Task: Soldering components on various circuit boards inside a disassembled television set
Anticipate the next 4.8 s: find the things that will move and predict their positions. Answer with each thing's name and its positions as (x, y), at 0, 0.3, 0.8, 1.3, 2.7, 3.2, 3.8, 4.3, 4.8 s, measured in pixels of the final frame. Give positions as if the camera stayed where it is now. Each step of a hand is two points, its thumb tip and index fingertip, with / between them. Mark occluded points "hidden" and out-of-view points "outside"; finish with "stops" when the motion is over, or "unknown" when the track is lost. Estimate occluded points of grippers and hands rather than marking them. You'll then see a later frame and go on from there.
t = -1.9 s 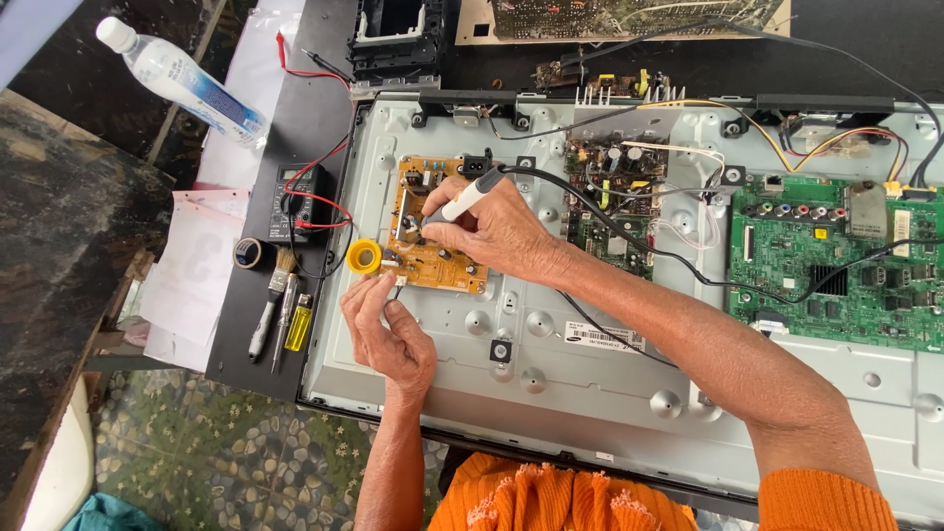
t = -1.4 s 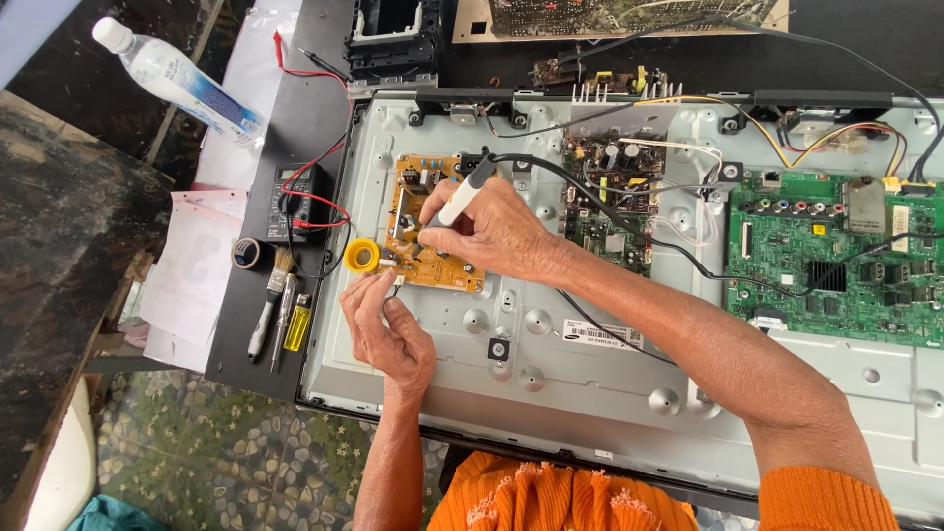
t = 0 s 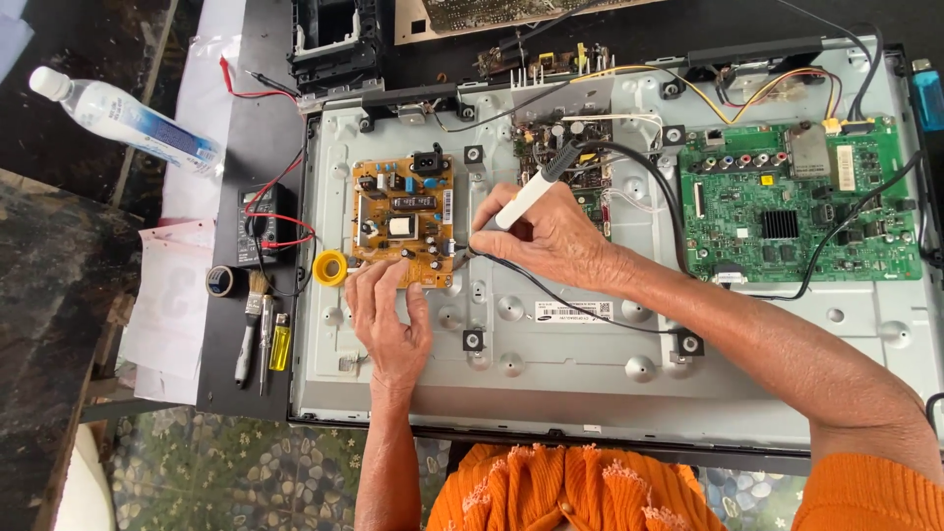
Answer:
left hand: (411, 282)/(407, 260) (423, 285)/(423, 270) stops
right hand: (469, 232)/(470, 223) (468, 247)/(466, 238) (467, 247)/(467, 235) (467, 237)/(466, 224) (472, 232)/(468, 217) (480, 209)/(482, 195) (478, 210)/(480, 195) (476, 211)/(478, 196) (476, 205)/(478, 188)

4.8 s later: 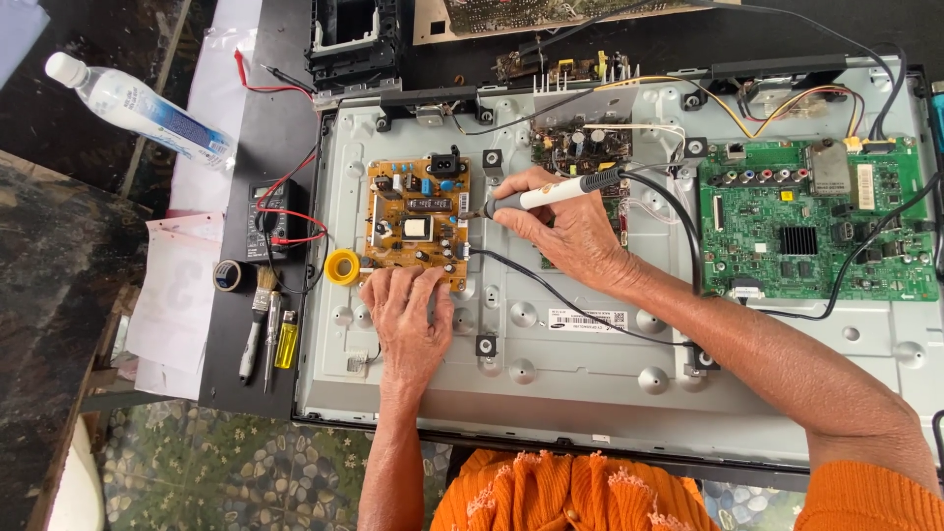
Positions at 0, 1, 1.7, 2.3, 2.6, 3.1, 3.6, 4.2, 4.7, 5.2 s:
white and grey soldering iron: (541, 196) (772, 145) (589, 115) (530, 104) (529, 106) (520, 117) (514, 125) (514, 124) (514, 132) (510, 134)
left hand: (441, 281)/(442, 271) (446, 280)/(443, 270) (437, 203)/(445, 181) (433, 157)/(441, 152) (428, 163)/(446, 155) (429, 179)/(451, 157) stops
right hand: (496, 209)/(498, 193) (680, 167)/(687, 138) (525, 140)/(530, 124) (484, 128)/(494, 120) (484, 125)/(494, 117) (480, 134)/(489, 126) (474, 142)/(482, 131) (475, 142)/(481, 130) (474, 149)/(477, 137) (471, 153)/(467, 146)

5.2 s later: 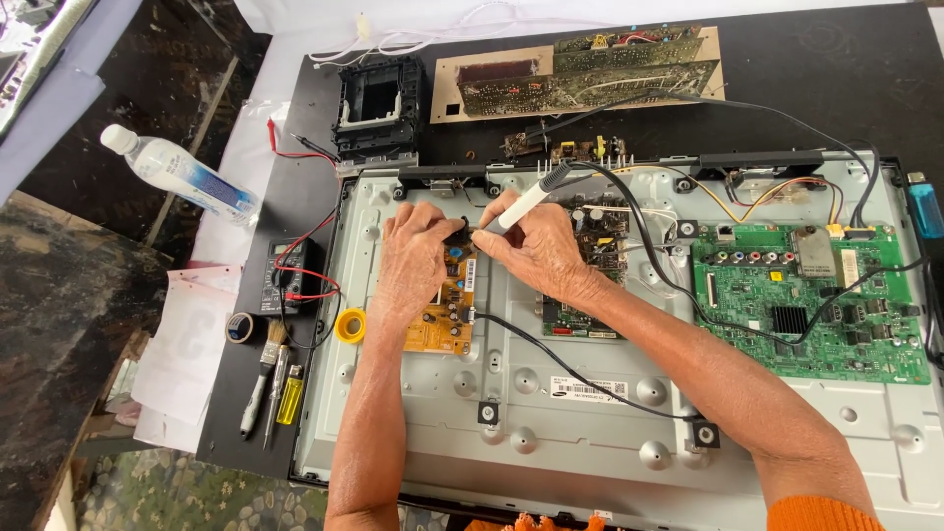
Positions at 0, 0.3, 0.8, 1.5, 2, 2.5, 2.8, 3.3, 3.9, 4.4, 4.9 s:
white and grey soldering iron: (515, 212) (511, 218) (511, 220) (529, 204) (524, 211) (523, 213) (526, 209) (521, 212) (519, 211) (525, 205) (533, 198)
right hand: (479, 228)/(475, 221) (469, 230)/(474, 217) (468, 236)/(472, 222) (491, 220)/(494, 210) (491, 225)/(492, 216) (490, 224)/(493, 216) (492, 220)/(494, 211) (488, 224)/(489, 214) (489, 222)/(490, 212) (490, 216)/(492, 207) (497, 207)/(501, 201)

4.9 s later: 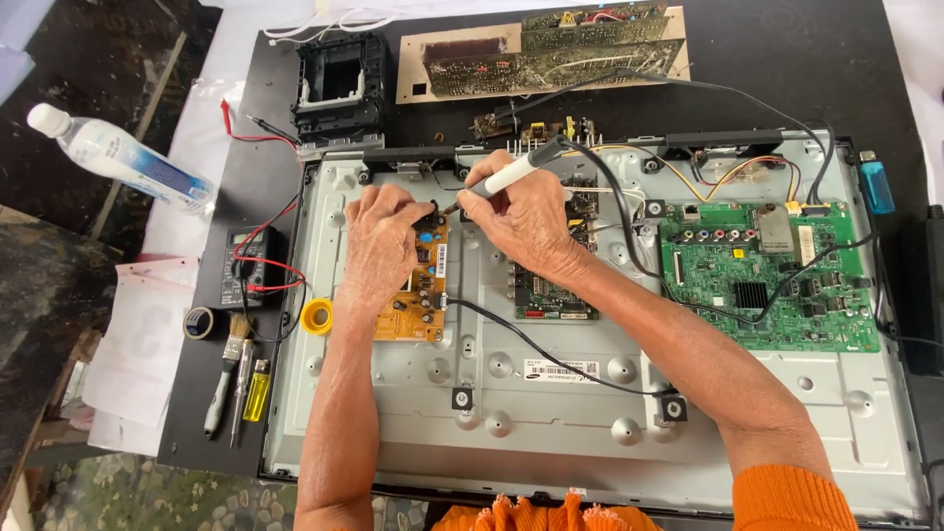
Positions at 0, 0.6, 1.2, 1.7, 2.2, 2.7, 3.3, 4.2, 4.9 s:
white and grey soldering iron: (501, 178) (500, 186) (596, 191) outside (932, 237) (900, 230) (915, 233) (911, 239) (905, 239)
right hand: (464, 188)/(469, 182) (464, 200)/(469, 188) (529, 196)/(535, 180) (895, 179)/(868, 182) (867, 216)/(837, 207) (802, 229)/(812, 222) (826, 228)/(832, 226) (820, 234)/(826, 231) (813, 234)/(820, 232)

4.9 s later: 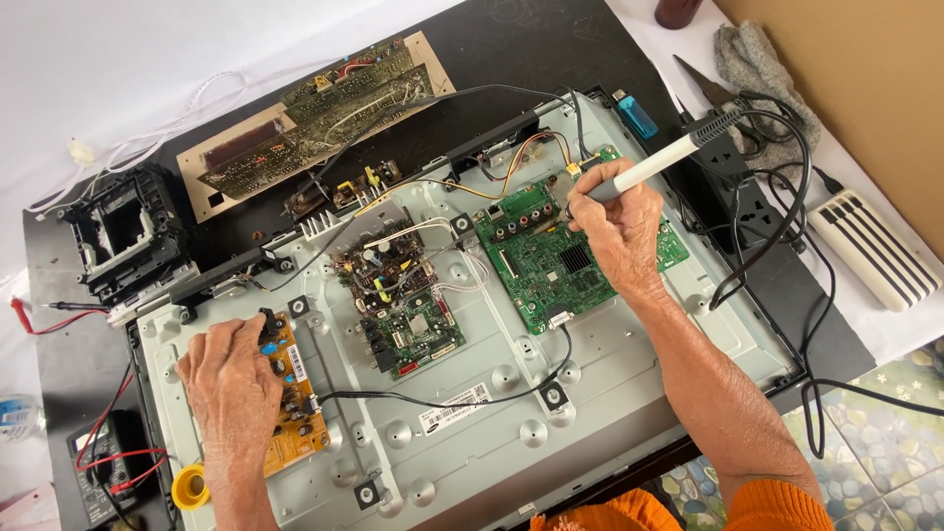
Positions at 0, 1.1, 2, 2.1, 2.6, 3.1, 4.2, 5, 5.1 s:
white and grey soldering iron: (636, 174) (626, 175) (625, 174) (625, 175) (627, 174) (624, 174) (630, 180) (598, 229) (598, 230)
right hand: (575, 198)/(580, 194) (568, 205)/(573, 199) (568, 205)/(572, 198) (568, 206)/(572, 198) (571, 207)/(574, 199) (568, 209)/(572, 204) (578, 213)/(579, 207) (556, 243)/(557, 240) (554, 243)/(556, 241)

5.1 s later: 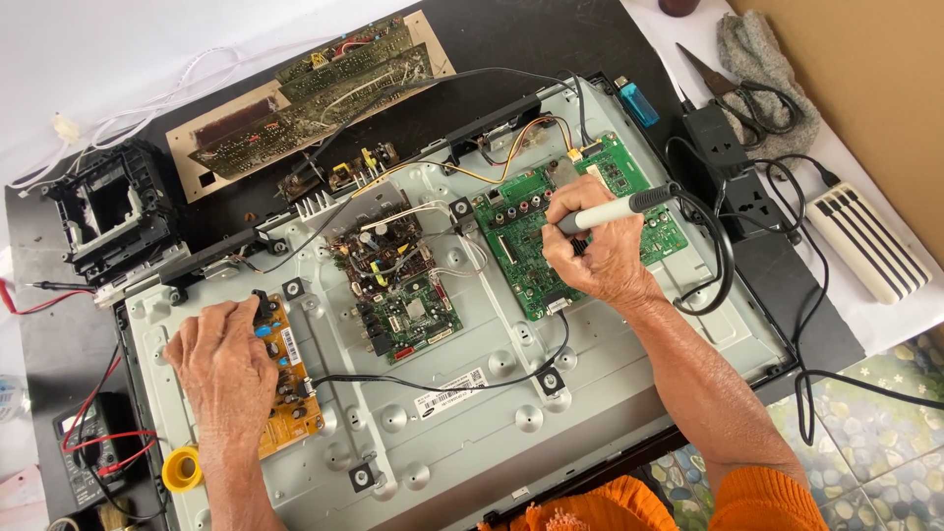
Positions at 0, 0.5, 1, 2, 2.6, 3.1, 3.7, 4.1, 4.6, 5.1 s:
white and grey soldering iron: (599, 215) (622, 195) (619, 188) (629, 180) (616, 190) stops
right hand: (554, 229)/(556, 225) (570, 214)/(572, 208) (570, 213)/(571, 202) (577, 208)/(580, 201) (563, 204)/(564, 198) (557, 200)/(561, 201) (570, 211)/(566, 200) (570, 210)/(568, 198) (563, 198)/(567, 199) (562, 201)/(567, 203)

